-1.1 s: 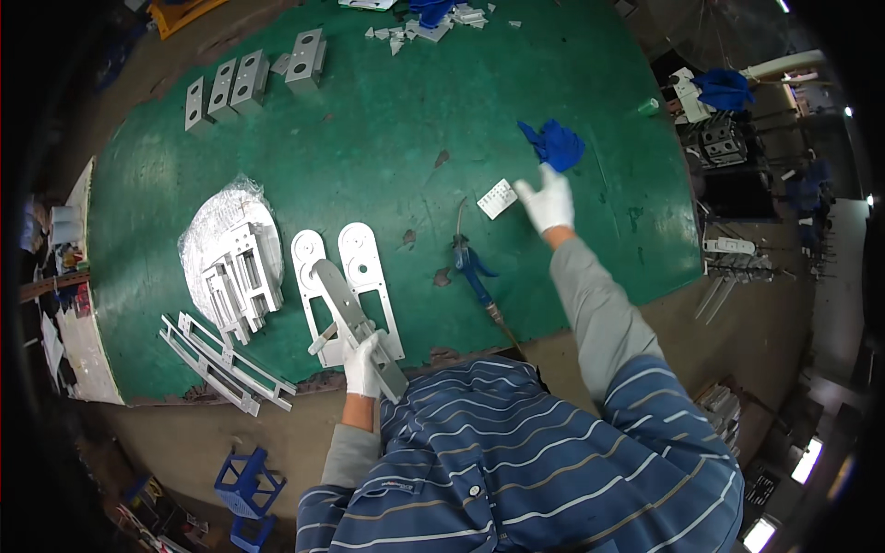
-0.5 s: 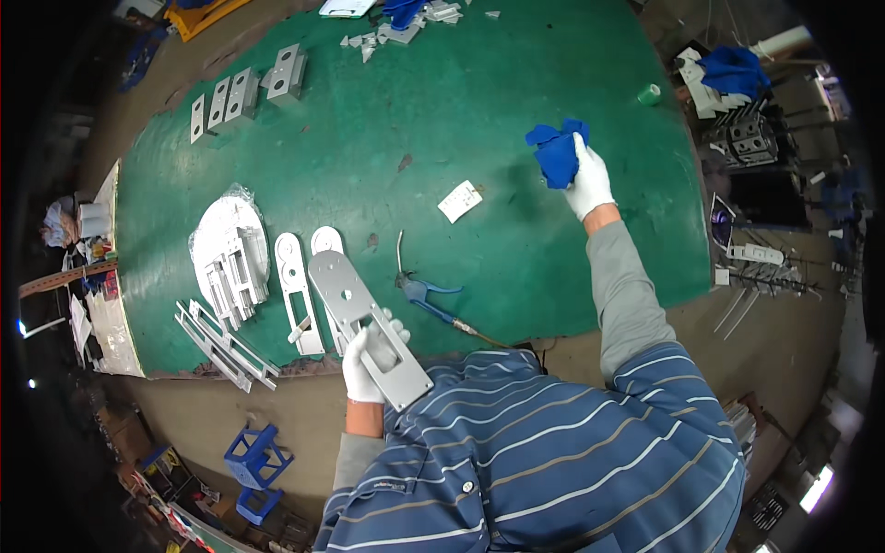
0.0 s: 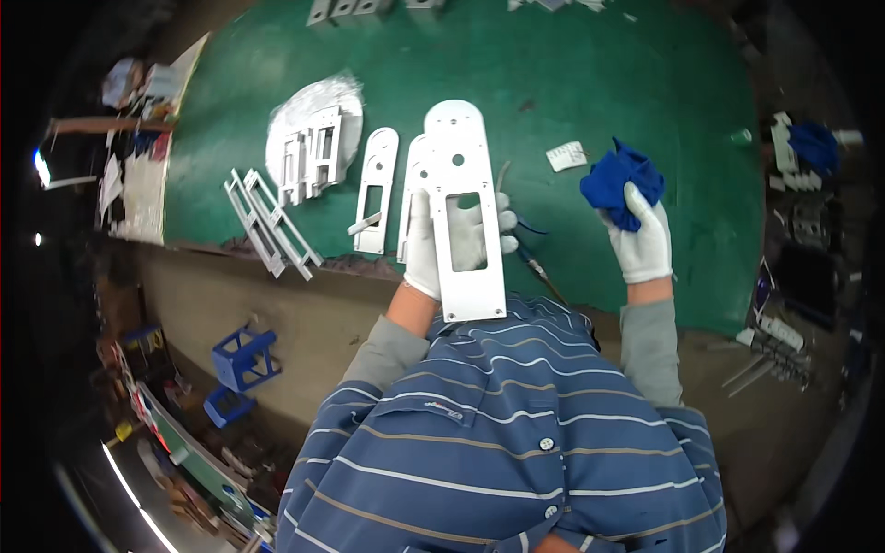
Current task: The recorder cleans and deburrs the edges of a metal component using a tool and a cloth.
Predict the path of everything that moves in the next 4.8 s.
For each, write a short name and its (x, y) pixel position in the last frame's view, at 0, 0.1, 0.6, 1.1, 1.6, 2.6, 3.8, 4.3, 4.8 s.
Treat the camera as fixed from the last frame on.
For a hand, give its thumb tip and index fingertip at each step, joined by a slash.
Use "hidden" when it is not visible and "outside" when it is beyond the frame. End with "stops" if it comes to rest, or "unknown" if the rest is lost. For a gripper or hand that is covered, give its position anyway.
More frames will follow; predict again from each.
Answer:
silver metal plate with rectangular slot: (465, 207) (461, 211) (447, 220) (455, 217) (451, 216) (423, 210) (418, 252) (412, 256) (414, 244)
blue cloth: (619, 184) (600, 186) (543, 153) (546, 170) (553, 201) (447, 264) (455, 291) (439, 296) (535, 245)
left hand: (420, 187)/(483, 172) (412, 189)/(481, 173) (408, 192)/(472, 180) (403, 178)/(476, 168) (403, 181)/(471, 172) (403, 187)/(440, 181) (414, 242)/(427, 236) (405, 242)/(422, 238) (396, 226)/(419, 200)
right hand: (631, 182)/(620, 166) (615, 184)/(607, 167) (563, 158)/(561, 147) (565, 171)/(562, 163) (575, 201)/(571, 192) (490, 283)/(483, 249) (476, 304)/(484, 286) (461, 307)/(470, 290) (544, 232)/(546, 230)

